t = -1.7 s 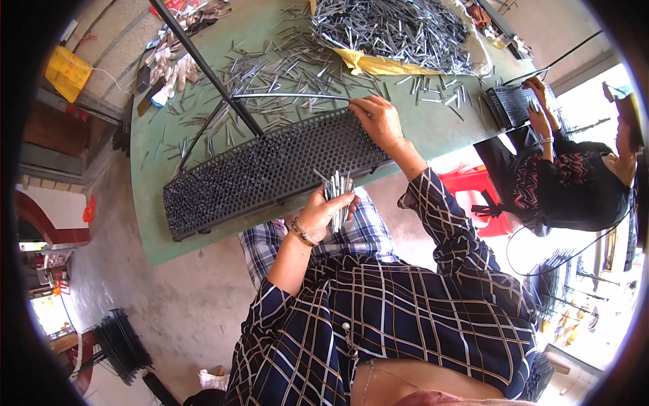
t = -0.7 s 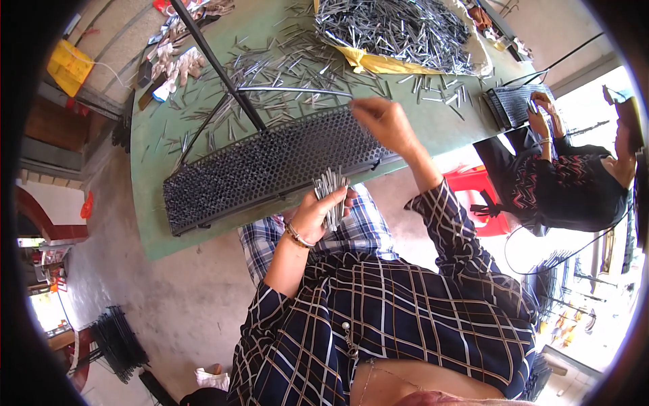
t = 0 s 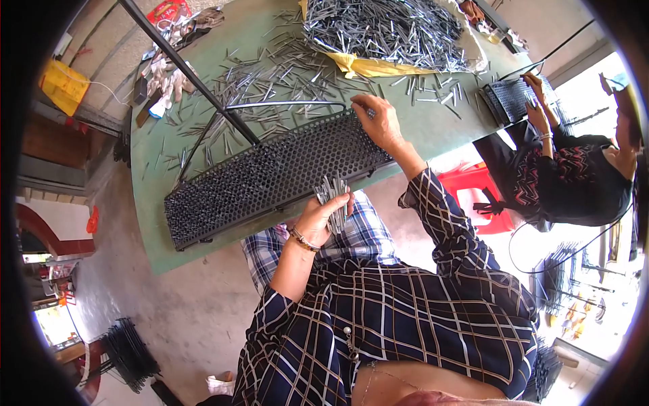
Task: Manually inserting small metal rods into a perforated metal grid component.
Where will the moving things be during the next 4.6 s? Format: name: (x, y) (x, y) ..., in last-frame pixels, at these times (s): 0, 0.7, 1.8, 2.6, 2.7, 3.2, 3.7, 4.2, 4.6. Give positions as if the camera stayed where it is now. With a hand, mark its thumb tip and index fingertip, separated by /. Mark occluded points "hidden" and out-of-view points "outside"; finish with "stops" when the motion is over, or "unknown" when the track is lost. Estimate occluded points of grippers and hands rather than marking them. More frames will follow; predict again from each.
small metal rod: hidden hidden hidden hidden (349, 188) (348, 184) (365, 111) (367, 104) (365, 105)
left hand: (343, 195)/(348, 193) (341, 192)/(346, 187) (349, 192)/(352, 188) (342, 187)/(344, 179) (343, 187)/(346, 178) (345, 185)/(348, 178) (349, 188)/(352, 187) stops
right hand: (356, 106)/(356, 99) (339, 156)/(342, 152) (358, 104)/(358, 95) (341, 174)/(342, 172) (344, 172)/(343, 171) (343, 168)/(344, 168) (366, 101)/(366, 96) stops

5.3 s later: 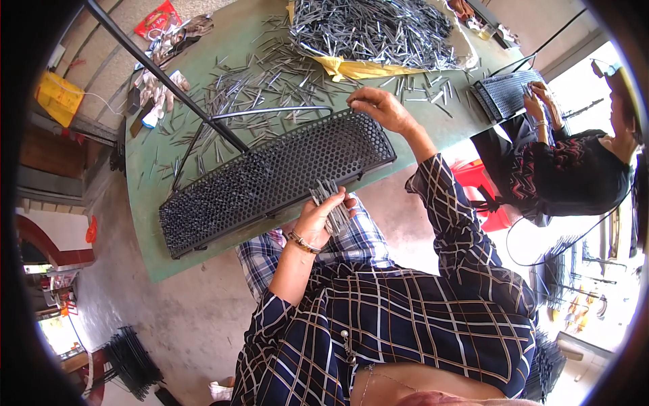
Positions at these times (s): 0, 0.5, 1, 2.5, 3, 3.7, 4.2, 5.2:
bundle of small metal rods: (330, 204) (330, 204) (330, 204) (326, 199) (335, 201) (338, 202) stops
small metal rod: hidden hidden hidden hidden hidden hidden (341, 180) (367, 107)
right hand: (355, 106)/(350, 101) (354, 111)/(351, 104) (353, 108)/(354, 100) (355, 130)/(354, 122) (362, 100)/(365, 90) (356, 111)/(358, 105) (336, 168)/(337, 170) (369, 94)/(373, 93)

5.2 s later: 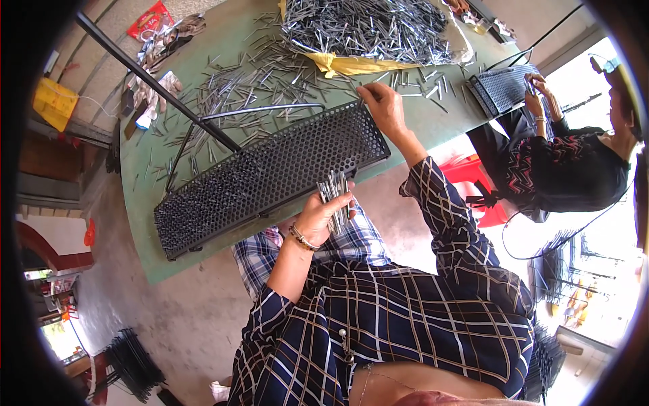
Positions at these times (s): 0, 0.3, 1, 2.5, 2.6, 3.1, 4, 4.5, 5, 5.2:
bundle of small metal rods: (336, 199) (335, 199) (334, 201) (319, 198) (316, 199) (307, 200) (314, 202) (297, 203) stops
few small metal rods: hidden hidden hidden (335, 197) (335, 194) (320, 167) (305, 167) (298, 167) (305, 180) (304, 177)
left hand: (349, 197)/(351, 188) (348, 197)/(351, 188) (346, 197)/(349, 189) (329, 190)/(332, 182) (328, 191)/(331, 183) (315, 188)/(319, 183) (322, 192)/(327, 188) (297, 189)/(303, 184) stops
right hand: (362, 89)/(366, 88) (359, 98)/(362, 95) (357, 101)/(360, 97) (329, 179)/(330, 176) (328, 178)/(329, 176) (314, 153)/(313, 150) (271, 129)/(271, 122) (289, 151)/(290, 148) (295, 167)/(296, 164) (295, 162)/(295, 158)

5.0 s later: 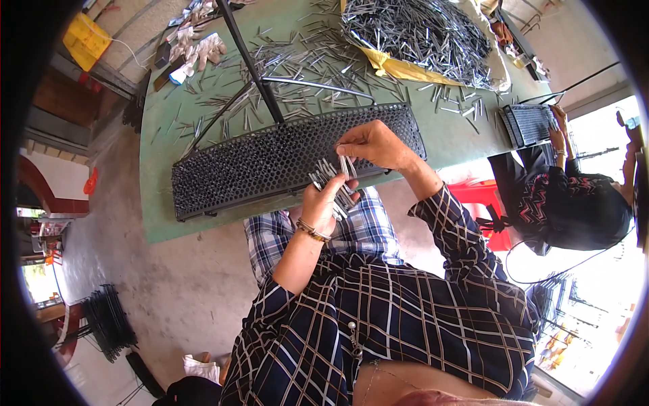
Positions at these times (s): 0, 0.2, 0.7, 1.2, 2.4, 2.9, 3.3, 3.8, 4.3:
few small metal rods: (347, 165) (346, 162) (324, 118) hidden hidden hidden hidden hidden hidden
left hand: (343, 174)/(345, 171) (340, 173)/(343, 171) (346, 178)/(351, 176) (348, 179)/(353, 176) stops
right hand: (341, 151)/(340, 149) (343, 145)/(341, 142) (326, 110)/(326, 103) (326, 112)/(325, 105) (325, 121)/(321, 111) stops

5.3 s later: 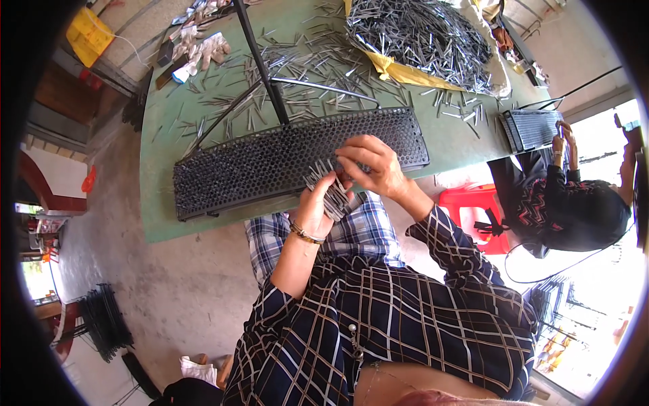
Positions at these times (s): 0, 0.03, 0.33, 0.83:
left hand: (333, 175)/(340, 173) (333, 174)/(340, 173) (343, 182)/(350, 180) (343, 183)/(353, 181)
right hand: (346, 153)/(342, 144) (347, 153)/(344, 145) (335, 116)/(338, 110) (330, 118)/(332, 111)

